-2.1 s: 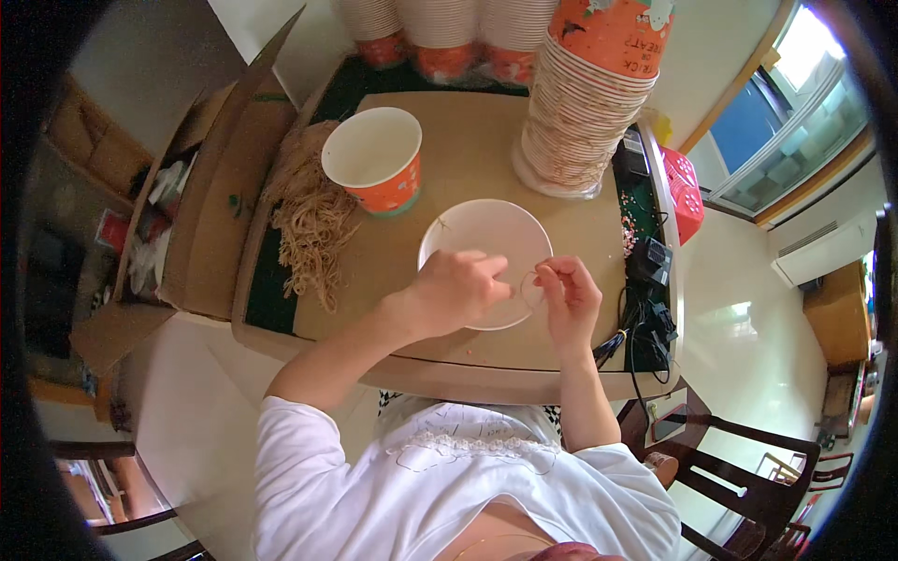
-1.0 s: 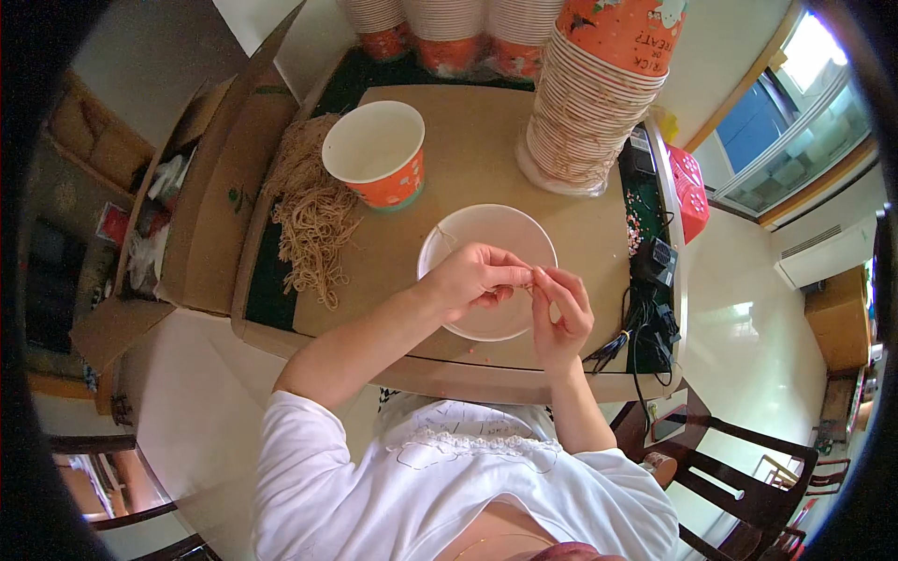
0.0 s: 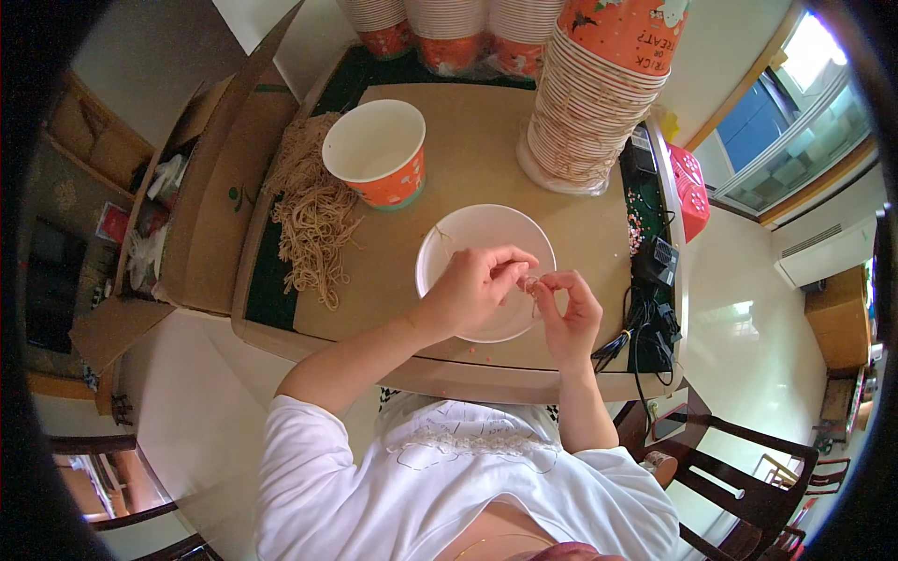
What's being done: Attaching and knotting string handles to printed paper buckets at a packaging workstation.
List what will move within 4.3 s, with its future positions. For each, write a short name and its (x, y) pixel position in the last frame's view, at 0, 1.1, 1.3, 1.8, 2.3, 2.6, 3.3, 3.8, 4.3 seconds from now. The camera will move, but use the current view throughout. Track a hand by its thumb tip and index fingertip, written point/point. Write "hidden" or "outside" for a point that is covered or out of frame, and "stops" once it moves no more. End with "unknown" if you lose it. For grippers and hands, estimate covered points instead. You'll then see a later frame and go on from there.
left hand: (527, 277)/(533, 272) (509, 282)/(519, 272) (517, 293)/(523, 284) (523, 298)/(521, 293) (514, 286)/(514, 286) (511, 283)/(511, 283) (506, 292)/(502, 284) (491, 294)/(491, 277) (506, 295)/(501, 292)
right hand: (534, 287)/(539, 287) (537, 292)/(542, 286) (533, 293)/(540, 287) (531, 295)/(537, 287) (522, 303)/(531, 291) (518, 304)/(528, 296) (518, 299)/(527, 296) (524, 305)/(529, 301) (524, 305)/(529, 292)

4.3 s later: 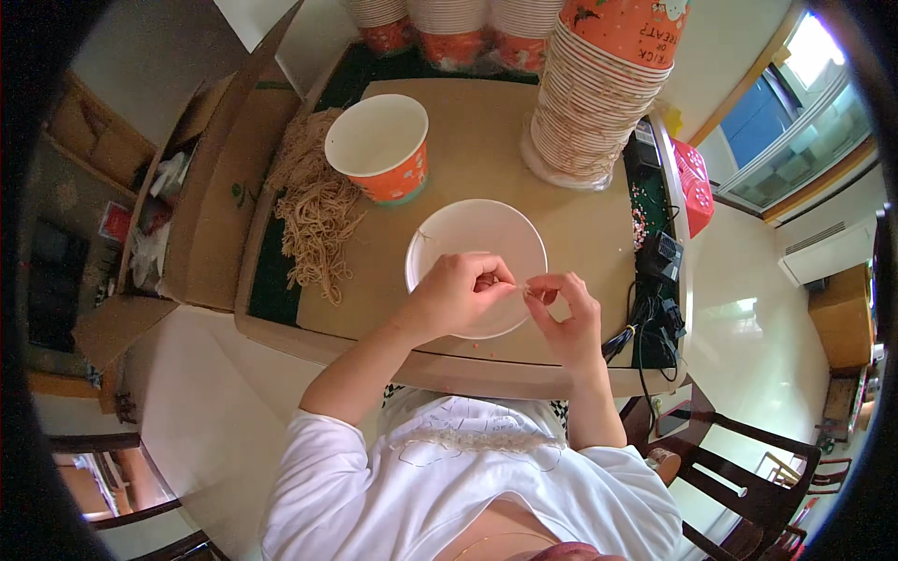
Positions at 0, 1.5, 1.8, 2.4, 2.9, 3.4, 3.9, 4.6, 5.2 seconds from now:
orange printed paper bucket: (477, 266) (477, 283) (476, 283) (475, 283) (473, 283) (470, 278) (470, 279) (463, 278) (479, 301)
beige string handle: (521, 288) (526, 284) (523, 287) (515, 285) (524, 289) (519, 285) (522, 290) (536, 309) (496, 259)
left hand: (510, 289)/(504, 286) (516, 286)/(512, 284) (518, 286)/(513, 287) (511, 274)/(503, 277) (516, 297)/(511, 294) (504, 290)/(505, 282) (519, 287)/(512, 282) (523, 332)/(520, 333) (426, 258)/(429, 248)
right hand: (527, 300)/(532, 286) (525, 294)/(533, 290) (523, 296)/(532, 292) (523, 295)/(530, 292) (530, 292)/(537, 289) (529, 296)/(534, 295) (524, 299)/(530, 294) (538, 290)/(544, 292) (544, 287)/(549, 273)

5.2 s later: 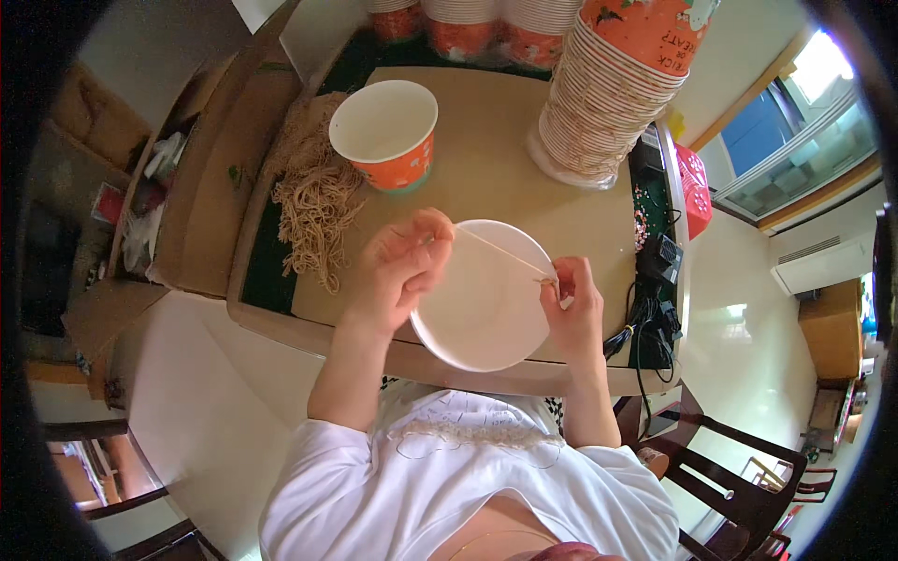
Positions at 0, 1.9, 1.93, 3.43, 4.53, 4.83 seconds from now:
orange printed paper bucket: (484, 295) (508, 315) (510, 314) outside stops
orange printed paper bucket: (386, 135) (386, 135) (386, 135) (381, 138) (483, 237) (483, 237)
beige string handle: (505, 252) (570, 307) (573, 307) hidden hidden hidden
left hand: (437, 249)/(441, 239) (450, 286)/(457, 285) (450, 279)/(458, 277) (413, 187)/(415, 190) (321, 207)/(324, 207) (475, 344)/(466, 340)
right hand: (549, 283)/(554, 269) (549, 294)/(533, 275) (550, 293)/(535, 270) (729, 105)/(734, 82) (530, 297)/(510, 281) (484, 313)/(463, 311)

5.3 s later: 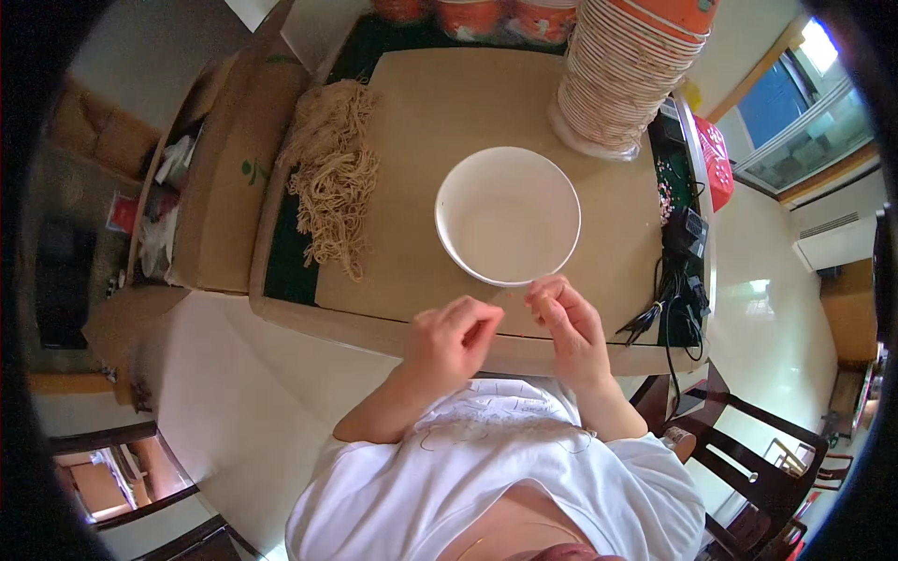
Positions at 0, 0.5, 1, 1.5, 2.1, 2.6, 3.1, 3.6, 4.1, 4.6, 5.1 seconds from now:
orange printed paper bucket: (508, 216) (508, 216) (508, 216) (508, 216) (509, 211) (481, 216) (488, 227) (474, 236) (463, 241) (446, 237) (442, 228)
beige string handle: (514, 302) (513, 323) (544, 290) (545, 294) (571, 265) (539, 242) (540, 245) (530, 249) (506, 327) (496, 318) (502, 247)
left hand: (498, 320)/(493, 321) (497, 320)/(494, 317) (455, 294)/(451, 290) (535, 293)/(532, 289) (560, 263)/(557, 251) (505, 267)/(513, 236) (522, 270)/(529, 246) (511, 238)/(511, 241) (516, 240)/(522, 246) (503, 252)/(497, 242) (495, 263)/(502, 255)
right hand: (548, 296)/(539, 315) (520, 333)/(515, 309) (636, 292)/(641, 273) (547, 307)/(544, 289) (575, 271)/(576, 265) (546, 249)/(551, 242) (543, 257)/(550, 252) (545, 298)/(550, 282) (542, 305)/(540, 292) (519, 243)/(518, 235) (513, 224)/(514, 223)

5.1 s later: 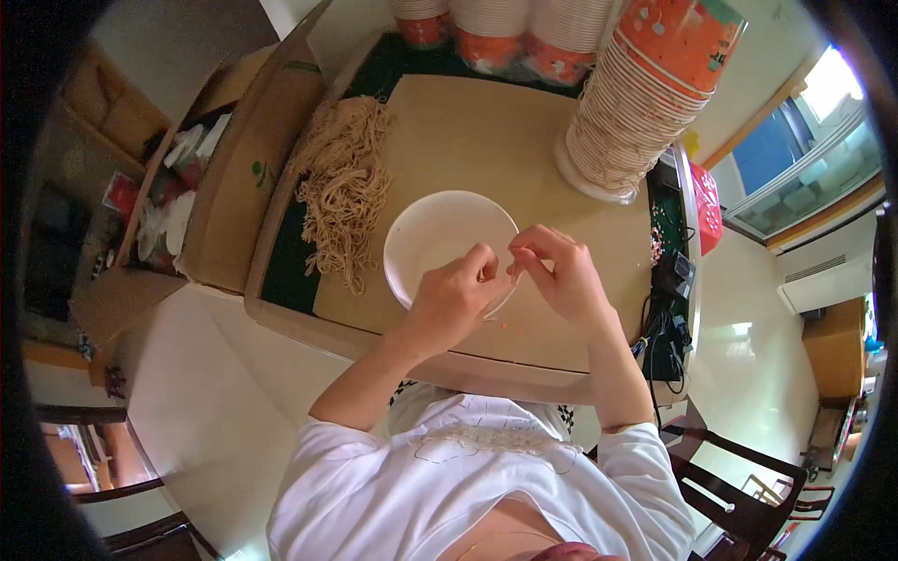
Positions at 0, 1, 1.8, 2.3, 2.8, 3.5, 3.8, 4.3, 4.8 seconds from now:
orange printed paper bucket: (450, 252) (464, 225) (488, 255) (489, 253) (484, 253) (477, 256) stops
beige string handle: (507, 275) (477, 318) (524, 258) stops
left hand: (498, 290)/(506, 282) (513, 265)/(501, 255) (515, 256)/(514, 264) (516, 253)/(522, 259) (517, 263)/(520, 259) (517, 253)/(515, 250) (516, 262)/(513, 252) (513, 267)/(508, 261) (513, 262)/(507, 257)
right hand: (519, 254)/(519, 254) (518, 249)/(516, 242) (533, 261)/(536, 255) (531, 270)/(531, 253) (529, 272)/(537, 268) stops

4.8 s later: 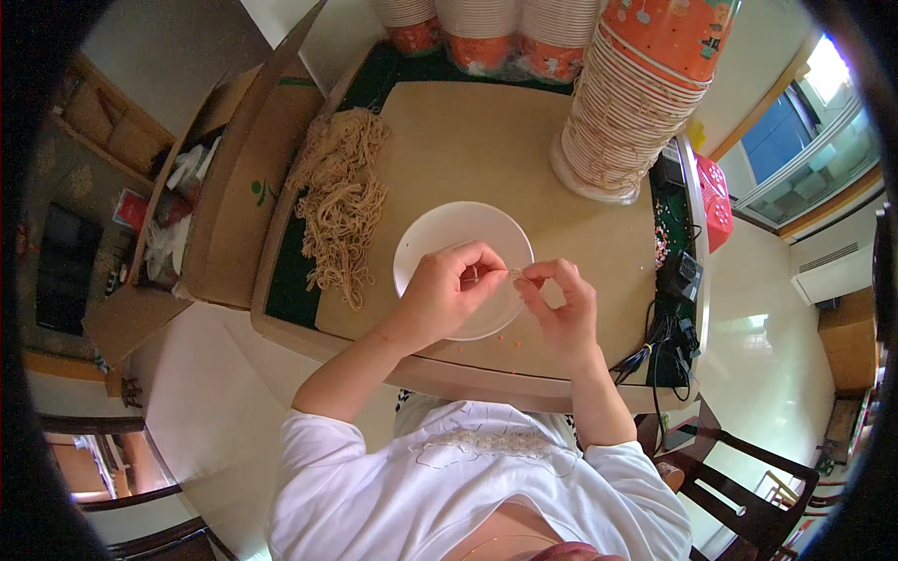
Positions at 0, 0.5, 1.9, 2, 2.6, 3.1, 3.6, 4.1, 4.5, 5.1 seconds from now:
orange printed paper bucket: (463, 268) (464, 268) (462, 267) (462, 267) (461, 263) (490, 254) (525, 223) (526, 227) (476, 247) (497, 252)
beige string handle: (514, 273) (513, 275) (512, 276) (512, 276) (492, 276) (463, 283) (444, 283) (467, 275) (470, 290) (476, 315)
left hand: (501, 276)/(496, 272) (499, 273)/(498, 273) (507, 269)/(497, 275) (507, 270)/(496, 275) (475, 250)/(473, 270) (415, 231)/(421, 258) (393, 237)/(393, 257) (461, 317)/(458, 316) (484, 317)/(483, 311) (482, 275)/(479, 277)
right hand: (517, 286)/(525, 279) (515, 286)/(523, 277) (512, 288)/(521, 281) (512, 288)/(521, 281) (501, 291)/(506, 283) (509, 306)/(511, 301) (525, 300)/(518, 289) (520, 291)/(510, 280) (511, 323)/(490, 307) (501, 326)/(498, 315)

